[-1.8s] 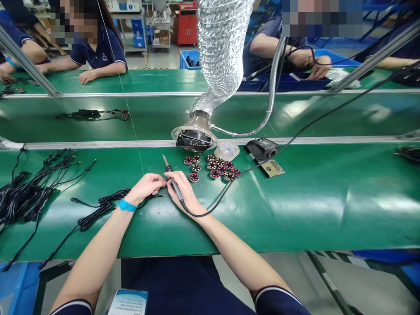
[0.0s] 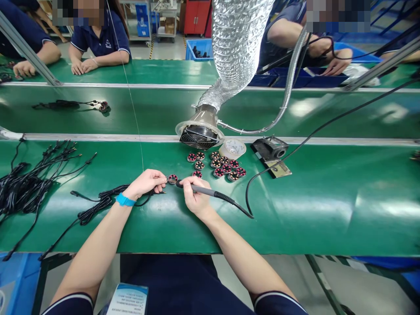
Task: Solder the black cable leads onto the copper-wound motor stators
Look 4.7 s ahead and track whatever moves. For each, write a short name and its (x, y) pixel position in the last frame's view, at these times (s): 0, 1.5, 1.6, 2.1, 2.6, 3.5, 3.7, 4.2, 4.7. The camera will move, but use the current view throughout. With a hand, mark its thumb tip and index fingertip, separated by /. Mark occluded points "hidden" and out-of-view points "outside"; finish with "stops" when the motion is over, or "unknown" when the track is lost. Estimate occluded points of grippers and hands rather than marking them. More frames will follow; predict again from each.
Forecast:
soldering iron: (198, 189) (178, 180) (180, 179) stops
thin solder wire: (139, 136) (137, 133) (137, 130) (131, 129) (133, 129) stops
right hand: (185, 181)/(180, 186) (171, 182)/(168, 168) (172, 181)/(168, 167) (172, 180)/(169, 167) (172, 180)/(170, 166) (173, 179)/(171, 164) (174, 177)/(170, 165) stops

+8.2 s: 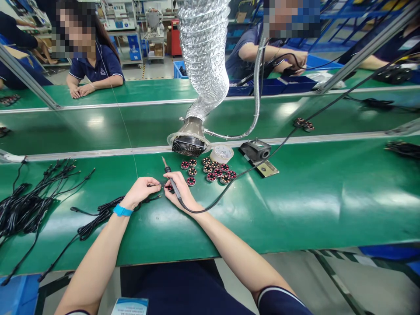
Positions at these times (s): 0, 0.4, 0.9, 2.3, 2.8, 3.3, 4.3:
soldering iron: (174, 185) (174, 185) (174, 185) (179, 181) (193, 190) (186, 194) (173, 183)
copper-wound motor stator: (170, 188) (170, 188) (170, 187) (151, 167) stops
copper-wound motor stator: (191, 181) (191, 181) (191, 181) hidden hidden (178, 194) (167, 185)
bundled black cable: (110, 205) (110, 205) (110, 205) (109, 207) (116, 205) (98, 191) (94, 188)
thin solder wire: (131, 144) (134, 145) (133, 145) hidden (95, 166) (111, 157) (137, 142)
left hand: (163, 187)/(161, 188) (165, 186)/(163, 189) (162, 183)/(162, 189) (148, 168)/(149, 171) (112, 206)/(112, 206) (92, 192)/(90, 188) (161, 176)/(162, 177)
right hand: (168, 188)/(163, 176) (168, 188)/(163, 176) (169, 187)/(164, 175) (177, 182)/(169, 173) (192, 191)/(182, 183) (178, 197)/(176, 186) (167, 191)/(164, 175)

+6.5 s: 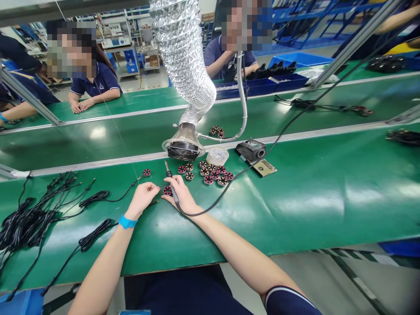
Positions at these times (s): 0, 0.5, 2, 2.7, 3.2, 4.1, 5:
bunch of motor stators: (217, 132) (217, 132) (217, 132) (217, 132) (217, 132) (217, 132) (159, 135)
thin solder wire: (131, 161) (131, 157) (133, 168) (138, 165) (137, 168) (132, 131) hidden
left hand: (161, 188)/(158, 194) (167, 189)/(164, 195) (161, 187)/(159, 189) (162, 182)/(161, 185) (161, 184)/(159, 190) (151, 154)/(149, 154) (162, 140)/(162, 138)
right hand: (164, 195)/(163, 180) (166, 193)/(160, 183) (164, 195)/(163, 180) (164, 197)/(161, 182) (164, 197)/(161, 182) (168, 192)/(165, 183) (174, 188)/(169, 180)

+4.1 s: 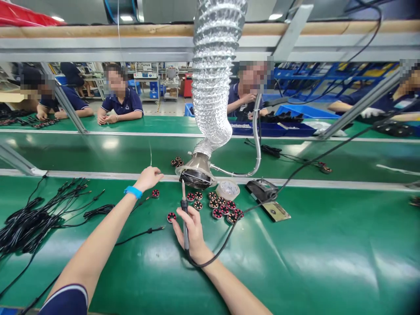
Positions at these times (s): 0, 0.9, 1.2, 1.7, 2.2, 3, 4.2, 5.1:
bundled black cable: hidden hidden hidden hidden hidden hidden (91, 254) (108, 248)
bunch of motor stators: (177, 162) (172, 160) (168, 162) (170, 173) (174, 182) (173, 189) (180, 192) (180, 192)
thin solder wire: (150, 151) hidden hidden hidden hidden hidden (148, 174) (160, 173)
left hand: (164, 175)/(161, 174) (175, 162)/(174, 160) (171, 162)/(169, 159) (173, 177)/(171, 172) (176, 186)/(176, 180) (180, 197)/(179, 184) (160, 229)/(159, 229) (170, 219)/(169, 220)

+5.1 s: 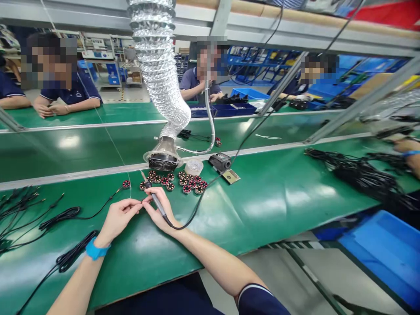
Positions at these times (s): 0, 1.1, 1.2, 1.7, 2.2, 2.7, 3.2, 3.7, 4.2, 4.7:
soldering iron: (155, 199) (151, 204) (150, 205) (149, 208) (152, 202) (155, 198) (168, 199) (168, 199) (169, 199) (163, 203)
copper-wound motor stator: (147, 201) (142, 207) (142, 208) (144, 204) stops
thin solder wire: (125, 164) (121, 168) (121, 168) (120, 168) (116, 168) stops
right hand: (144, 203)/(145, 192) (140, 210)/(139, 198) (139, 210)/(138, 200) (142, 210)/(137, 204) (145, 203)/(142, 197) (150, 196)/(145, 191) (157, 194)/(154, 198) (156, 195)/(152, 199) (156, 195)/(153, 198) (151, 195)/(146, 193)

